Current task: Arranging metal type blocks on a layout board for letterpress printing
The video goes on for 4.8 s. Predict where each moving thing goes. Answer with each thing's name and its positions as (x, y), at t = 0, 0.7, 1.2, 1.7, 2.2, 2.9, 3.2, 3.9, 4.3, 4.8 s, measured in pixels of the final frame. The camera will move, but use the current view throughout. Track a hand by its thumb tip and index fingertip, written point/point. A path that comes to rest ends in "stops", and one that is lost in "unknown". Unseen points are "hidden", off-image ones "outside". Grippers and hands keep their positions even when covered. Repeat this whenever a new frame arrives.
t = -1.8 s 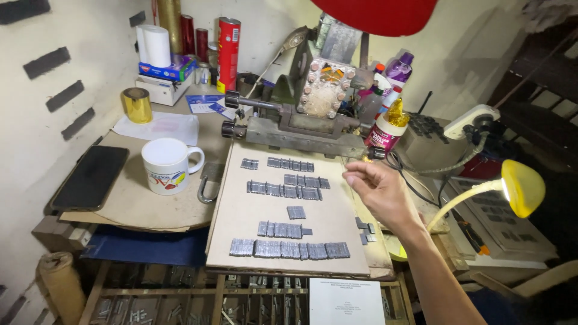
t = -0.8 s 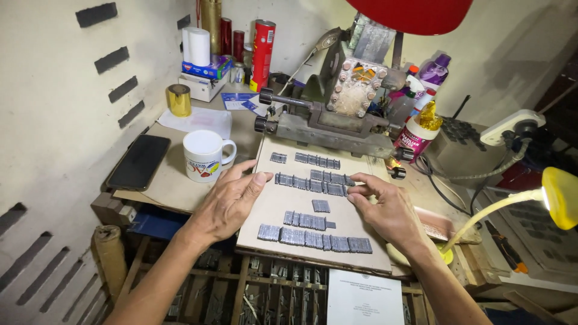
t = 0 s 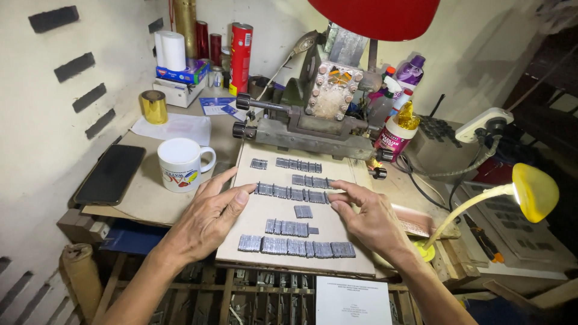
narrow block of metal type: (308, 181) (308, 181) (309, 179) (308, 179) (308, 177) (316, 173) (325, 209) (315, 212) (313, 213) (309, 215)
left hand: (243, 192)/(260, 187) (239, 190)/(258, 185) (239, 190)/(259, 183) (238, 189)/(258, 183) (237, 190)/(257, 183) (236, 190)/(256, 183) (235, 189)/(253, 180) (305, 206)/(280, 228) (310, 208)/(286, 229) (286, 198)/(272, 217)
right hand: (336, 207)/(328, 187) (330, 184)/(321, 169) (311, 187)/(303, 169) (309, 184)/(300, 167) (307, 186)/(300, 167) (317, 177)/(309, 162) (330, 213)/(320, 200) (323, 213)/(307, 196) (316, 218)/(302, 195) (342, 203)/(329, 184)

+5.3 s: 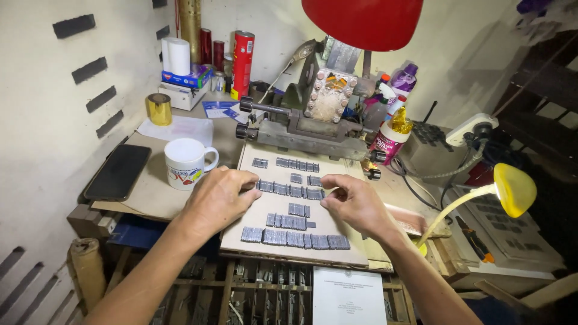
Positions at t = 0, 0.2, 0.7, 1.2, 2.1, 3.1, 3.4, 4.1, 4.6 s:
left hand: (254, 193)/(259, 183) (257, 191)/(262, 186) (249, 183)/(257, 179) (251, 175)/(263, 173) (277, 181)/(281, 184) (278, 178)/(283, 181) (279, 180)/(284, 182) (281, 179)/(288, 181) (286, 174)/(297, 175)
right hand: (327, 206)/(320, 185) (323, 202)/(316, 183) (344, 187)/(340, 175) (343, 188)/(336, 173) (339, 193)/(330, 173) stops

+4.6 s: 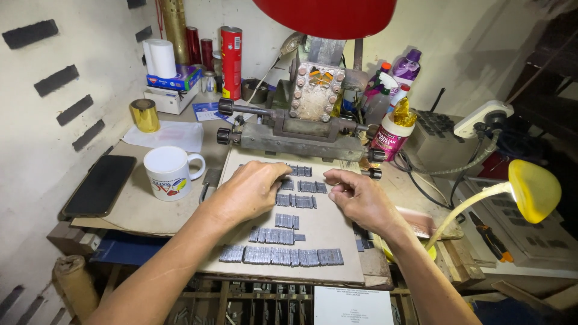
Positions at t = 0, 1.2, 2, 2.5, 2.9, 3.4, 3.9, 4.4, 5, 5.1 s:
left hand: (274, 183)/(287, 183) (293, 188)/(298, 181) (289, 187)/(294, 178) (285, 186)/(285, 170) (283, 185)/(285, 170) (284, 185)/(286, 172) (287, 188)/(287, 174) (295, 190)/(292, 176) (292, 183)/(295, 175) (278, 172)/(283, 168)
right hand: (335, 198)/(325, 177) (334, 196)/(323, 177) (320, 186)/(310, 166) (298, 192)/(296, 180) (305, 198)/(300, 184) (314, 225)/(300, 200) (306, 229)/(298, 197) (341, 198)/(338, 174) (324, 194)/(316, 168) (327, 191)/(320, 167)

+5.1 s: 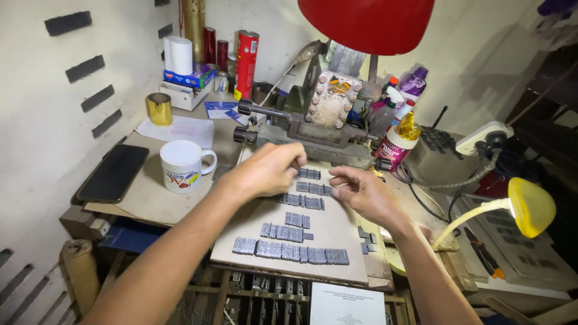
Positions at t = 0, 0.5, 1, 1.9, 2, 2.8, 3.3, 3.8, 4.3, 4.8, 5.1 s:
small square block of metal type: (303, 187) (303, 187) (303, 187) (303, 187) (303, 187) (303, 187) (303, 187) (303, 187) (282, 183) stops
short row of metal type: (322, 190) (322, 190) (322, 190) (322, 190) (322, 190) (322, 190) (322, 190) (322, 190) (301, 185) stops
small ridged block of metal type: (257, 168) (257, 168) (262, 167) (260, 169) (261, 169) (265, 166) stops
left hand: (292, 172)/(298, 169) (245, 174)/(253, 158) (265, 172)/(272, 170) (261, 173)/(268, 163) (261, 174)/(267, 159) (267, 171)/(268, 152) (272, 168)/(272, 160) (242, 198)/(258, 169) (241, 201)/(248, 177) (237, 210)/(248, 186) (234, 207)/(247, 181)
right hand: (336, 194)/(330, 171) (333, 182)/(327, 171) (341, 180)/(335, 169) (321, 196)/(318, 191) (293, 180)/(290, 179) (300, 172)/(297, 164) (342, 192)/(337, 186) (335, 199)/(326, 184) (313, 189)/(304, 175) (339, 213)/(331, 199) (339, 209)/(330, 194)

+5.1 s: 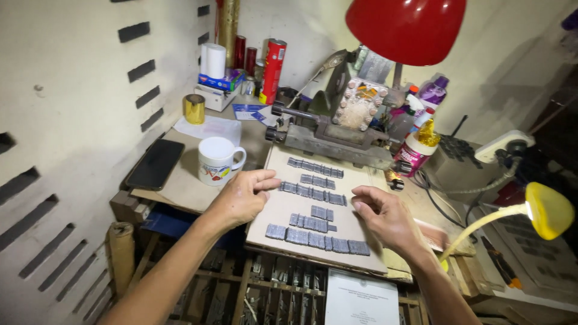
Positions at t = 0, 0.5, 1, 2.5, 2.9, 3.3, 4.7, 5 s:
left hand: (265, 197)/(276, 175) (269, 196)/(278, 179) (274, 193)/(284, 160) (273, 191)/(282, 174) stops
right hand: (359, 205)/(351, 192) (357, 208)/(349, 194) (349, 211)/(341, 187) (353, 201)/(341, 186) (351, 203)/(341, 187) (352, 199)/(338, 189) (357, 193)/(341, 183) (358, 194)/(342, 184)

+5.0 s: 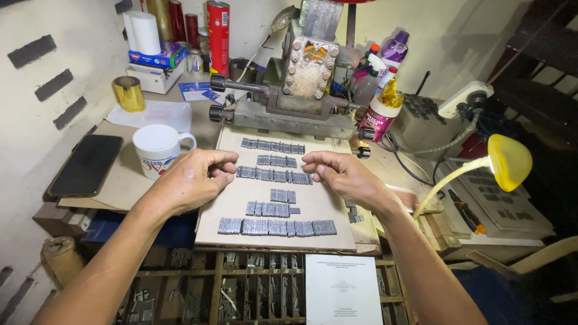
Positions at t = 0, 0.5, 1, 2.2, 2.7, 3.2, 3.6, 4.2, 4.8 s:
metal type word block with spacer: (302, 178) (299, 176) (305, 171) (309, 162) (308, 165) (308, 165) (308, 165) (308, 165) (297, 162)
thin metal spacer: hidden hidden hidden hidden (342, 179) (326, 170) (300, 162) hidden hidden
left hand: (227, 178)/(237, 159) (228, 178)/(238, 159) (227, 179)/(238, 160) (226, 179)/(238, 159) (226, 180)/(238, 161) (223, 168)/(240, 159) (232, 157)/(250, 159) (244, 162)/(260, 164) (231, 160)/(249, 161)
right hand: (320, 171)/(302, 162) (298, 182)/(290, 159) (304, 181)/(296, 151) (309, 171)/(300, 144) (347, 181)/(336, 174) (329, 177)/(326, 174) (300, 165)/(299, 164) (321, 169)/(316, 159) (305, 172)/(299, 158)

